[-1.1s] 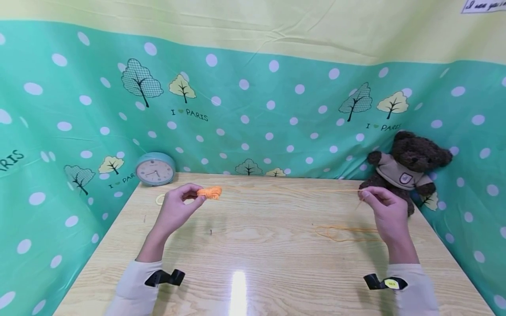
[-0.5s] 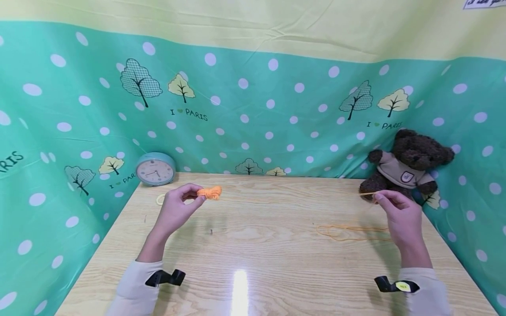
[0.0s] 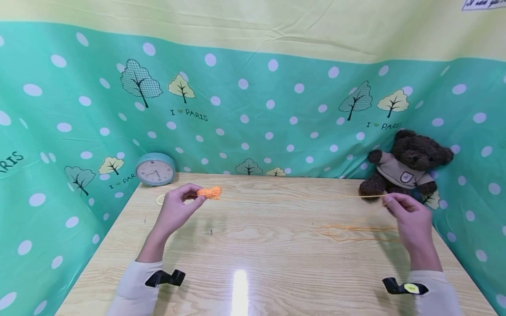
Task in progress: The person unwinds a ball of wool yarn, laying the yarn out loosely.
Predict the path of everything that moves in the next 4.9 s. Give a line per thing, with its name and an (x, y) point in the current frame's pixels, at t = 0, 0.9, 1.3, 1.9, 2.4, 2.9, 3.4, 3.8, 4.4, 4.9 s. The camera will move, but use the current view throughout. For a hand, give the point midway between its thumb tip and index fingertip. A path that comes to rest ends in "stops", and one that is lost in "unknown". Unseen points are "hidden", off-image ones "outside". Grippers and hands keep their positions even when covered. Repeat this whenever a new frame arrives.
right hand: (385, 197) (401, 204) (406, 209) (413, 214) (419, 216) (416, 219) (413, 219) (396, 205) (325, 191) (283, 195)

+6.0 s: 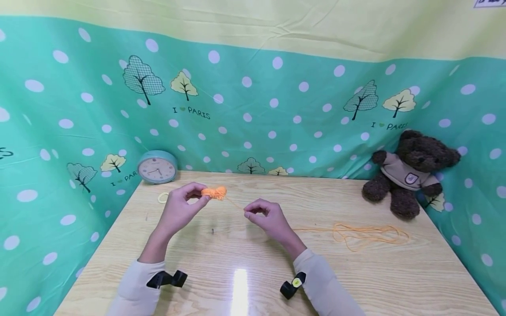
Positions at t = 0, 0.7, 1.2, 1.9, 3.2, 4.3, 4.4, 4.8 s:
right hand: (242, 214) (262, 202) (279, 193) (292, 187) (317, 180) (342, 176) (343, 176) (350, 178)

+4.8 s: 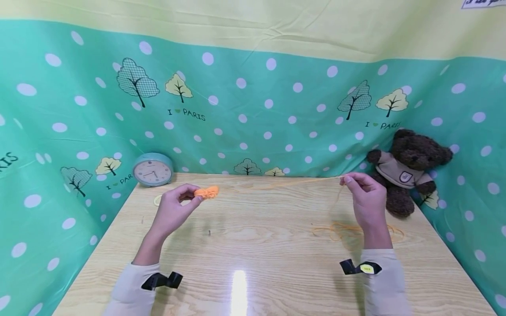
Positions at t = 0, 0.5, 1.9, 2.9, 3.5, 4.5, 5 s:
right hand: (344, 177) (350, 181) (372, 181) (394, 194) (405, 196) (409, 210) (411, 216)

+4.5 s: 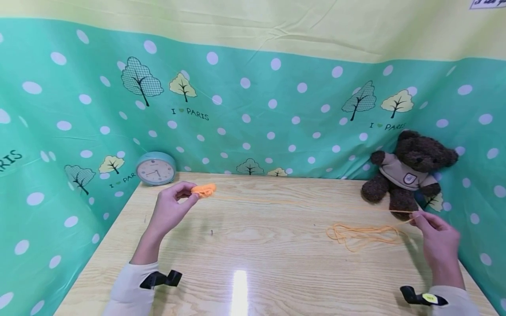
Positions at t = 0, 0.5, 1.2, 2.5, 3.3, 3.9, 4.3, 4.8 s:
right hand: (414, 212) (415, 219) (410, 219) (333, 188) (283, 187) (250, 203) (241, 209) (241, 210)

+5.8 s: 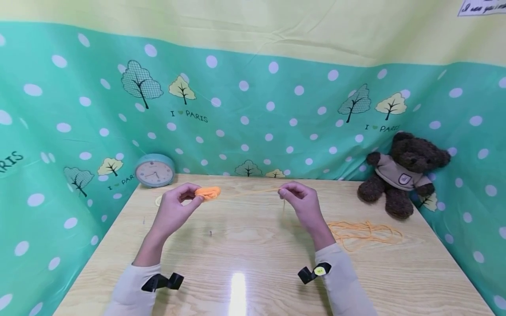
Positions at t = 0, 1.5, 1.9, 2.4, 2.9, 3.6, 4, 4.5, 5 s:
orange yarn ball: (208, 193) (205, 187) (198, 183) (197, 183) (199, 185) (195, 184) (194, 184) stops
left hand: (198, 195) (200, 193) (193, 188) (192, 186) (194, 189) (189, 185) stops
right hand: (277, 191) (296, 190) (304, 190) (319, 188) (329, 187) (334, 186) (344, 187) (360, 188) (376, 186)

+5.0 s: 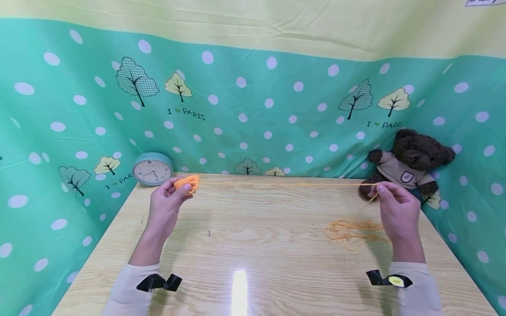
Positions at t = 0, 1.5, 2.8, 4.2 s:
right hand: (377, 185) (411, 196) (410, 217) (358, 181)

